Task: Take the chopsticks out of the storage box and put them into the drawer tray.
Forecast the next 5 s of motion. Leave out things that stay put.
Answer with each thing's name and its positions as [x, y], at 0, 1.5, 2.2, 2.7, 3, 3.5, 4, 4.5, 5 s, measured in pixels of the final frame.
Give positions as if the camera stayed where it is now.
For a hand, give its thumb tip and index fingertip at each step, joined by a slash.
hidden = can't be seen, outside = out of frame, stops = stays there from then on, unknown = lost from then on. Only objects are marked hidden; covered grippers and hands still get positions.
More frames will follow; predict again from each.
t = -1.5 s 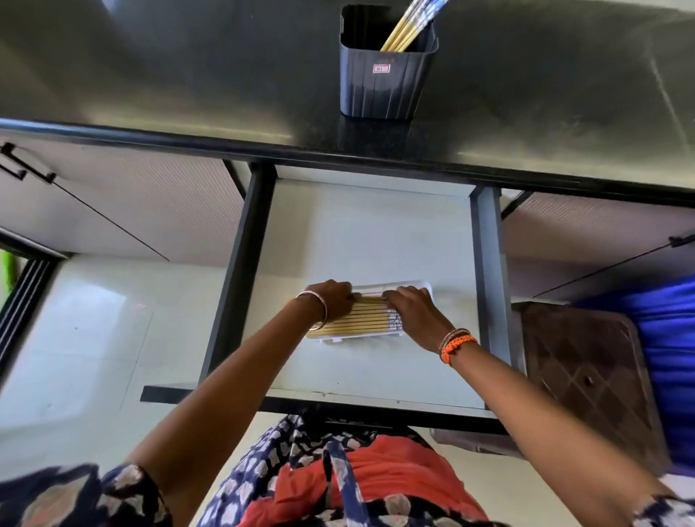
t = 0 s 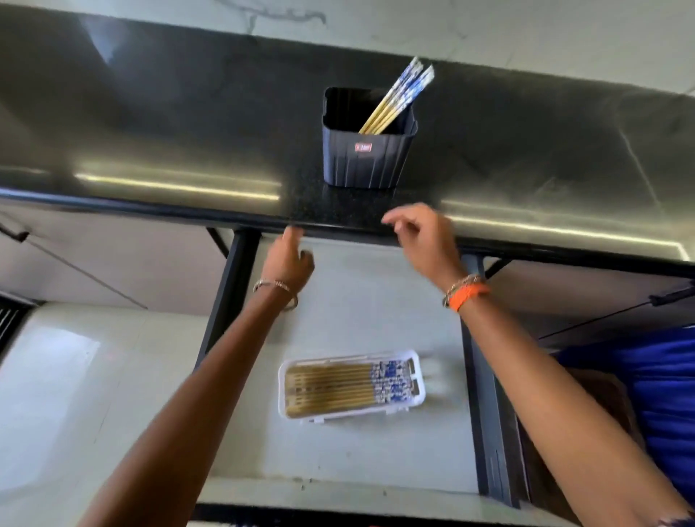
pair of blue-tipped wooden chopsticks: hidden [384, 285] [343, 381] [342, 376] hidden hidden hidden hidden hidden
pair of blue-tipped wooden chopsticks: hidden hidden hidden hidden hidden [394, 103] [389, 108] [449, 62] [372, 281]
left hand: [300, 253]/[298, 235] [360, 287]/[337, 296] [283, 387]/[277, 386] [285, 387]/[281, 379] [296, 274]/[298, 254] [344, 157]/[345, 117] [346, 157]/[349, 116] [391, 110]/[384, 54] [352, 296]/[341, 289]
right hand: [406, 226]/[387, 223] [429, 279]/[446, 244] [372, 384]/[339, 377] [364, 386]/[343, 382] [389, 255]/[363, 254] [415, 88]/[432, 70] [418, 69]/[421, 75] [528, 29]/[532, 12] [425, 259]/[417, 277]

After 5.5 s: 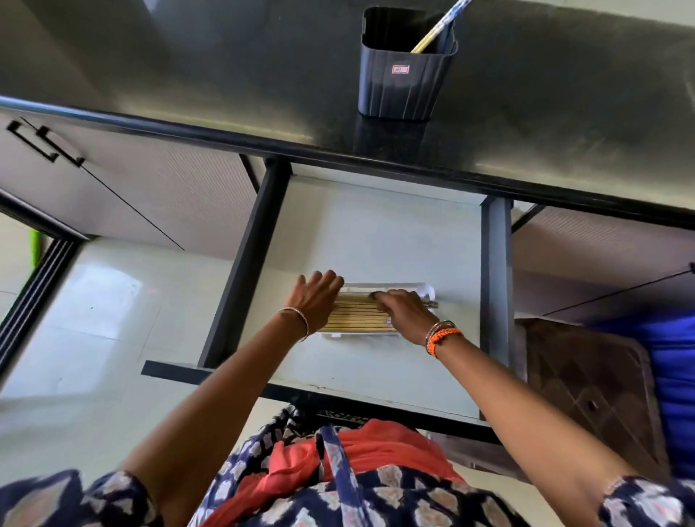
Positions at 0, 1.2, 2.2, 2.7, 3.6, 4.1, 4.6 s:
pair of blue-tipped wooden chopsticks: [434, 32] [434, 32] [439, 17] [436, 69] [362, 300] hidden hidden
left hand: [332, 301]/[338, 280] [298, 264]/[296, 226] [400, 64]/[389, 29] [441, 25]/[412, 66] [306, 309]/[301, 298] [305, 308]/[304, 305] [302, 310]/[307, 312]
right hand: [392, 309]/[372, 298] [388, 293]/[367, 286] outside [524, 76]/[518, 68] [378, 301]/[366, 286] [381, 300]/[368, 291] [380, 330]/[375, 270]

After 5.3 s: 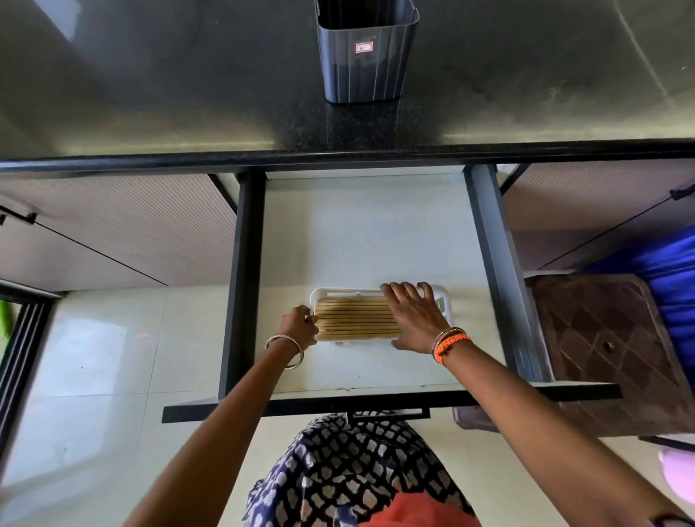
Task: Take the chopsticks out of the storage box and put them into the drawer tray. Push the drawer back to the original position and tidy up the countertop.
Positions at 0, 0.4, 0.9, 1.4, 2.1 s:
white drawer with black rails: [371, 288] [371, 288] [380, 301] [377, 243] [370, 188]
white plastic tray: [379, 315] [381, 318] [390, 347] [390, 347] hidden
left hand: [306, 327]/[315, 324] [315, 322]/[308, 326] [352, 408]/[362, 386] [347, 316]/[348, 302] [336, 178]/[324, 131]
right hand: [395, 342]/[384, 288] [386, 351]/[384, 278] [424, 415]/[414, 391] [419, 318]/[410, 311] [403, 182]/[412, 143]

